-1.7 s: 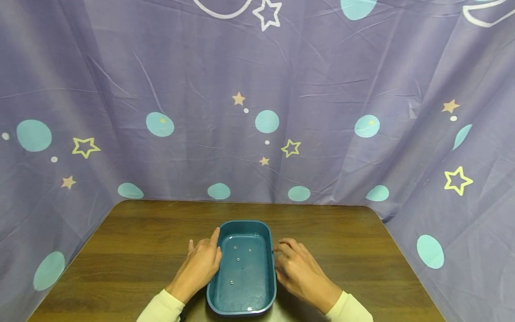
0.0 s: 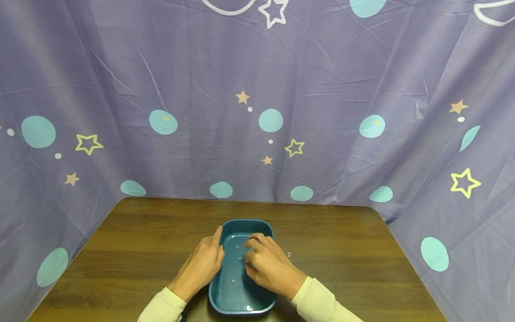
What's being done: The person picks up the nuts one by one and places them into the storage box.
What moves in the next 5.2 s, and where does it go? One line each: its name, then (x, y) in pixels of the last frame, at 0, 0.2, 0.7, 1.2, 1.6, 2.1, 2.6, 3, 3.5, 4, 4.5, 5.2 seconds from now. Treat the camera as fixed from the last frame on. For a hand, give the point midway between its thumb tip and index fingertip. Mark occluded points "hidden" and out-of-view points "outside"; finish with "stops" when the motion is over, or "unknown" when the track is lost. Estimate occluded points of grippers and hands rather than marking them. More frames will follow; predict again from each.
right hand: (241, 265) (237, 267) (234, 275) (235, 275) (233, 276) (242, 265) (262, 256) (282, 251) (296, 255) (290, 271) (289, 278) (289, 275)

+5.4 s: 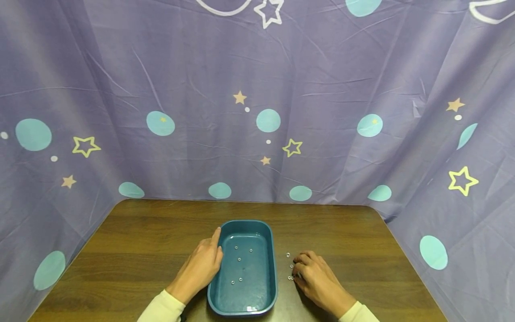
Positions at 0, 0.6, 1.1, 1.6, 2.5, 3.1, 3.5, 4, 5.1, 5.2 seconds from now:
right hand: (288, 277) (290, 279) (292, 275) (291, 258) (256, 248) (230, 252) (227, 256) (229, 267) stops

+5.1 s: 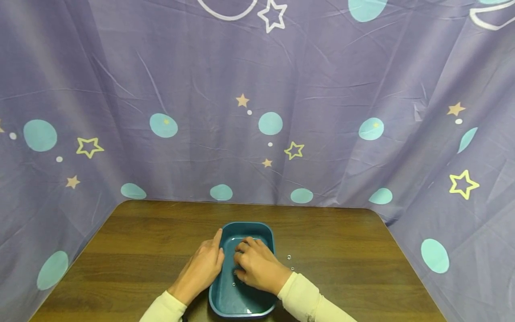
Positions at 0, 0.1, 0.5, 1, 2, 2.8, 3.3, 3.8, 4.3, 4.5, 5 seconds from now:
right hand: (231, 269) (232, 267) (242, 256) (261, 251) (288, 253) (288, 268) (288, 272) (289, 272) (292, 275) (292, 272) (290, 259)

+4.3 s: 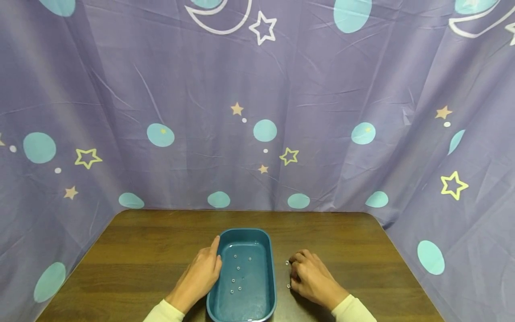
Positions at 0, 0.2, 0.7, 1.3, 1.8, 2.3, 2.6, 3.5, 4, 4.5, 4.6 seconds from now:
right hand: (289, 280) (290, 277) (287, 263) (282, 245) (261, 251) (248, 261) (245, 273) (240, 293) (239, 294) (236, 286) (234, 284)

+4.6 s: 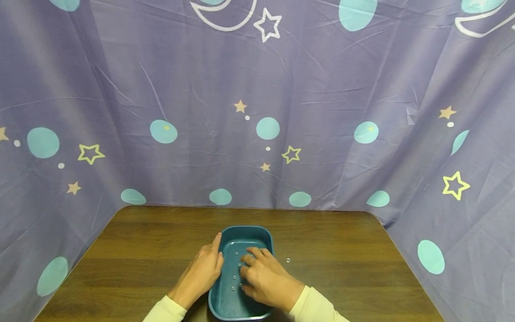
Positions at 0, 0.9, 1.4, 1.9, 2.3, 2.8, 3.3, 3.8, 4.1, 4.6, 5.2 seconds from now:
right hand: (236, 280) (250, 248) (267, 249) (283, 255) (284, 268) (287, 282) (287, 285) (286, 285) (288, 286) (292, 275) (290, 247)

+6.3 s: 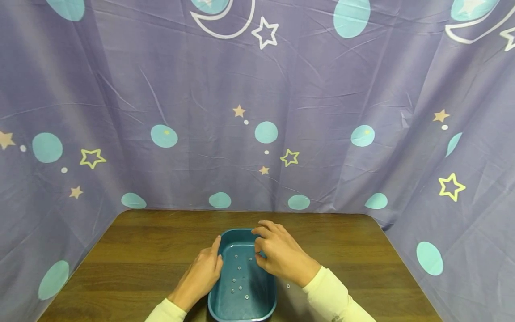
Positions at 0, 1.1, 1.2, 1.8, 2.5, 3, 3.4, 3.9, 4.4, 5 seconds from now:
right hand: (252, 256) (242, 275) (242, 275) (243, 281) (241, 273) (243, 263) (253, 259) (279, 259) (281, 277) (281, 288)

